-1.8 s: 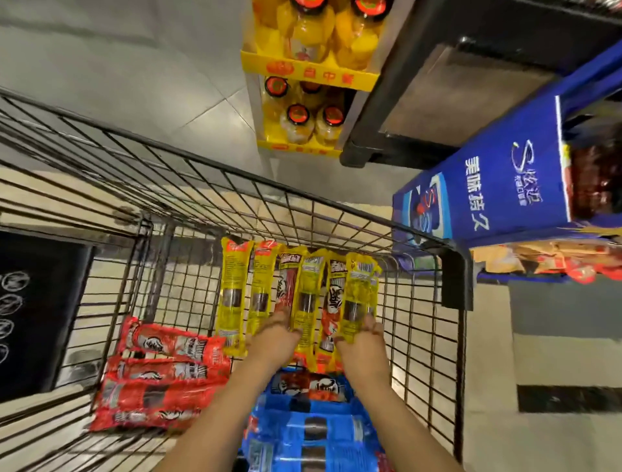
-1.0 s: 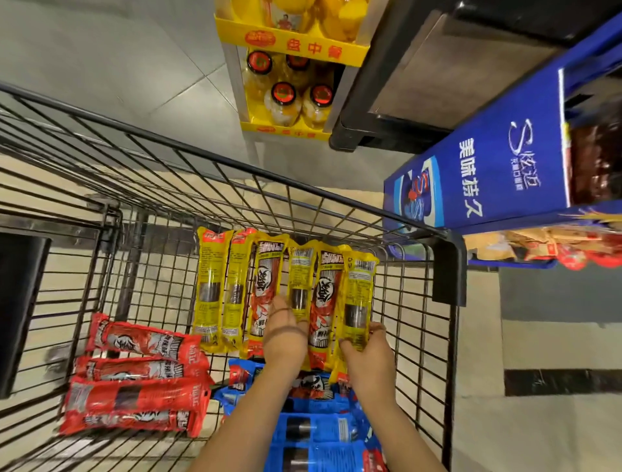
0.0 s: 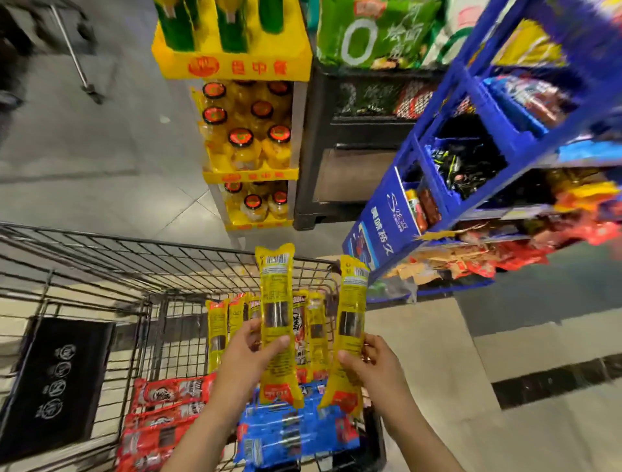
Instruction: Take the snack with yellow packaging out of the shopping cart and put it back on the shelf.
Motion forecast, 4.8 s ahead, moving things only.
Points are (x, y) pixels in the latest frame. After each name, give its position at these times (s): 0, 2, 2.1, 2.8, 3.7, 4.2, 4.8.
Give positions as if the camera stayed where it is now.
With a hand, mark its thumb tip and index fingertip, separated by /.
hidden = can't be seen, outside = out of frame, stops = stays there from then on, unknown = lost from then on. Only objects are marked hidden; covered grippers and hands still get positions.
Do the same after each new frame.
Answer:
yellow snack packet: (277, 321) outside outside outside outside outside outside
yellow snack packet: (349, 331) hidden outside outside outside outside outside
left hand: (289, 335)/(265, 312) outside outside outside outside outside outside

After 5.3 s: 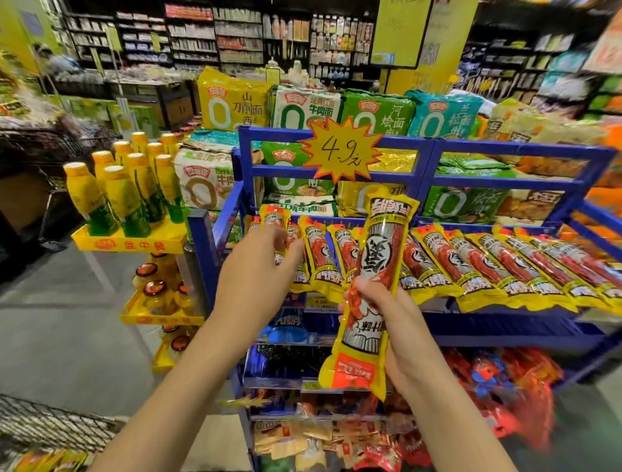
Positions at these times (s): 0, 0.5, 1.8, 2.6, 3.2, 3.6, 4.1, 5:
yellow snack packet: (371, 292) (359, 276) (300, 243) stops
left hand: (304, 233)/(290, 232) (303, 309)/(299, 292) (222, 262)/(202, 233) (215, 264)/(201, 235) outside outside outside outside
right hand: (353, 281)/(349, 274) (425, 245)/(423, 239) (292, 240)/(310, 227) (298, 250)/(312, 228) (81, 402)/(93, 358) outside outside outside

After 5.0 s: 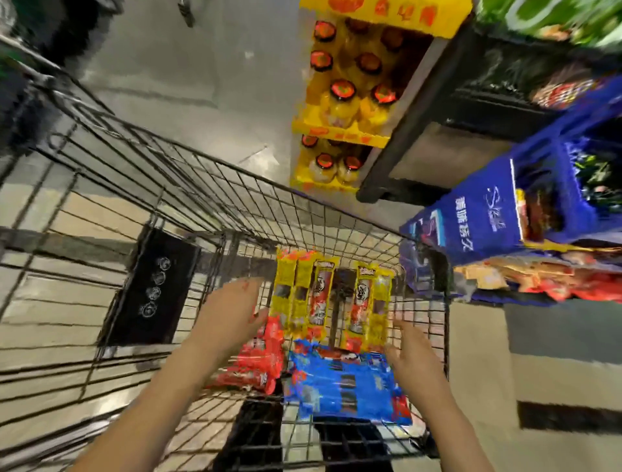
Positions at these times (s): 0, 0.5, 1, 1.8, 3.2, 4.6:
yellow snack packet: (320, 297) (320, 297) (328, 291) (343, 301) outside outside
yellow snack packet: (360, 305) (360, 305) (353, 298) (407, 312) outside outside
left hand: (268, 305)/(258, 279) (323, 311)/(318, 310) (330, 302)/(319, 291) (360, 300)/(336, 294) outside outside
right hand: (384, 346)/(392, 322) (354, 323)/(361, 322) (345, 321)/(355, 314) (386, 319)/(395, 319) outside outside

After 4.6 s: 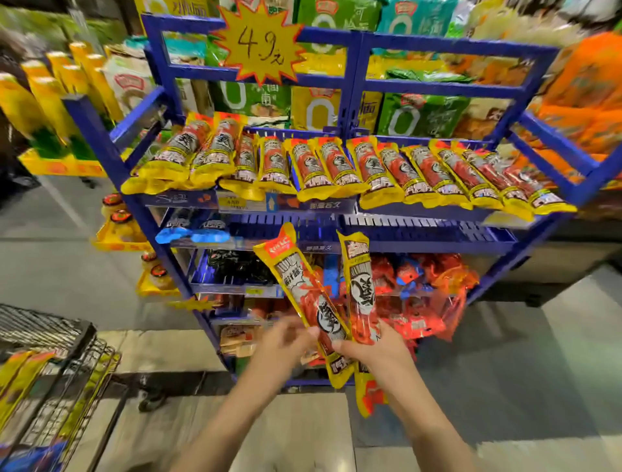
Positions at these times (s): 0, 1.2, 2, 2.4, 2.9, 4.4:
yellow snack packet: (309, 302) (169, 220) (259, 150) (264, 150) (256, 146) (256, 146)
yellow snack packet: (363, 311) (347, 256) (355, 203) (341, 195) (330, 248) (298, 150)
left hand: (316, 331)/(315, 323) (220, 186)/(180, 249) (269, 130)/(253, 142) (264, 111)/(250, 115) (319, 202)/(324, 186) (206, 181)/(191, 168)
right hand: (333, 349)/(341, 328) (314, 286)/(324, 274) (319, 225)/(340, 218) (314, 224)/(332, 205) (381, 264)/(371, 229) (287, 123)/(304, 130)

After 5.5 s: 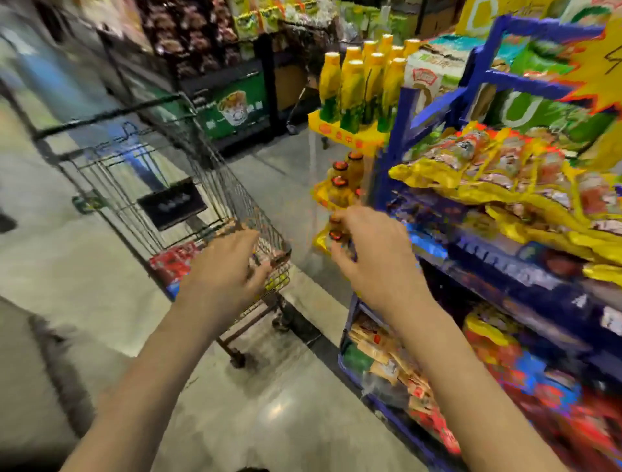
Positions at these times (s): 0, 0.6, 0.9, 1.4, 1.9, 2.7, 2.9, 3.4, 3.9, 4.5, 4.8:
yellow snack packet: hidden (230, 260) (230, 260) (230, 260) (230, 260) (235, 264) (234, 264) (215, 232) (218, 225) (276, 332) (373, 354)
yellow snack packet: hidden (258, 290) (258, 290) (258, 290) (258, 290) (254, 281) (252, 274) (239, 236) (228, 256) (277, 442) outside
left hand: (269, 263)/(258, 235) (127, 324)/(131, 301) (149, 289)/(155, 283) (175, 244)/(181, 238) (205, 257)/(210, 256) (227, 275)/(232, 260) (226, 273)/(230, 263) (204, 241)/(215, 232) (198, 241)/(213, 222) (248, 361)/(276, 331) (345, 383)/(371, 355)
right hand: (328, 240)/(338, 227) (180, 330)/(196, 316) (198, 292)/(207, 279) (208, 268)/(219, 268) (228, 281)/(237, 284) (243, 290)/(250, 290) (241, 286)/(250, 283) (228, 246)/(236, 243) (212, 258)/(228, 267) (265, 436)/(279, 443) (374, 470)/outside

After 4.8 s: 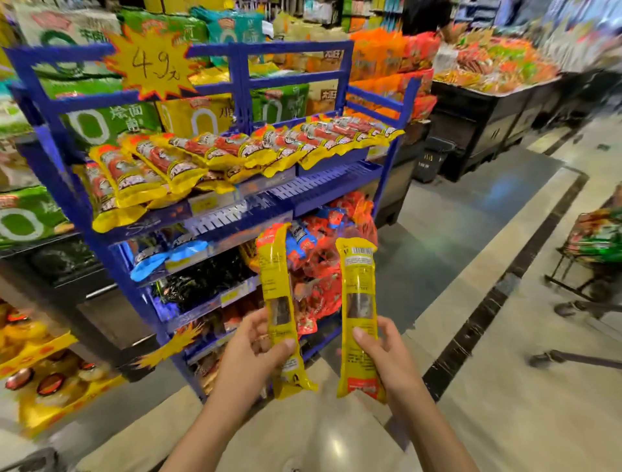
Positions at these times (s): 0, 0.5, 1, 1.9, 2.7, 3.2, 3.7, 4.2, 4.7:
yellow snack packet: (281, 309) (311, 237) (329, 181) (266, 135) (272, 136) (265, 134) stops
yellow snack packet: (359, 316) (360, 223) (368, 158) (348, 136) (349, 115) (352, 146) (352, 109) (311, 118) (279, 136)
left hand: (295, 344)/(280, 313) (325, 240)/(316, 227) (372, 167)/(342, 170) (274, 117)/(280, 125) (287, 82)/(280, 107) (368, 121)/(359, 134) (366, 110)/(354, 113) (291, 123)/(264, 123) (278, 141)/(245, 149)
right hand: (352, 332)/(356, 321) (356, 232)/(350, 230) (373, 159)/(362, 163) (355, 134)/(340, 143) (363, 131)/(357, 109) (375, 146)/(355, 121) (377, 110)/(358, 112) (317, 100)/(312, 107) (277, 120)/(295, 126)

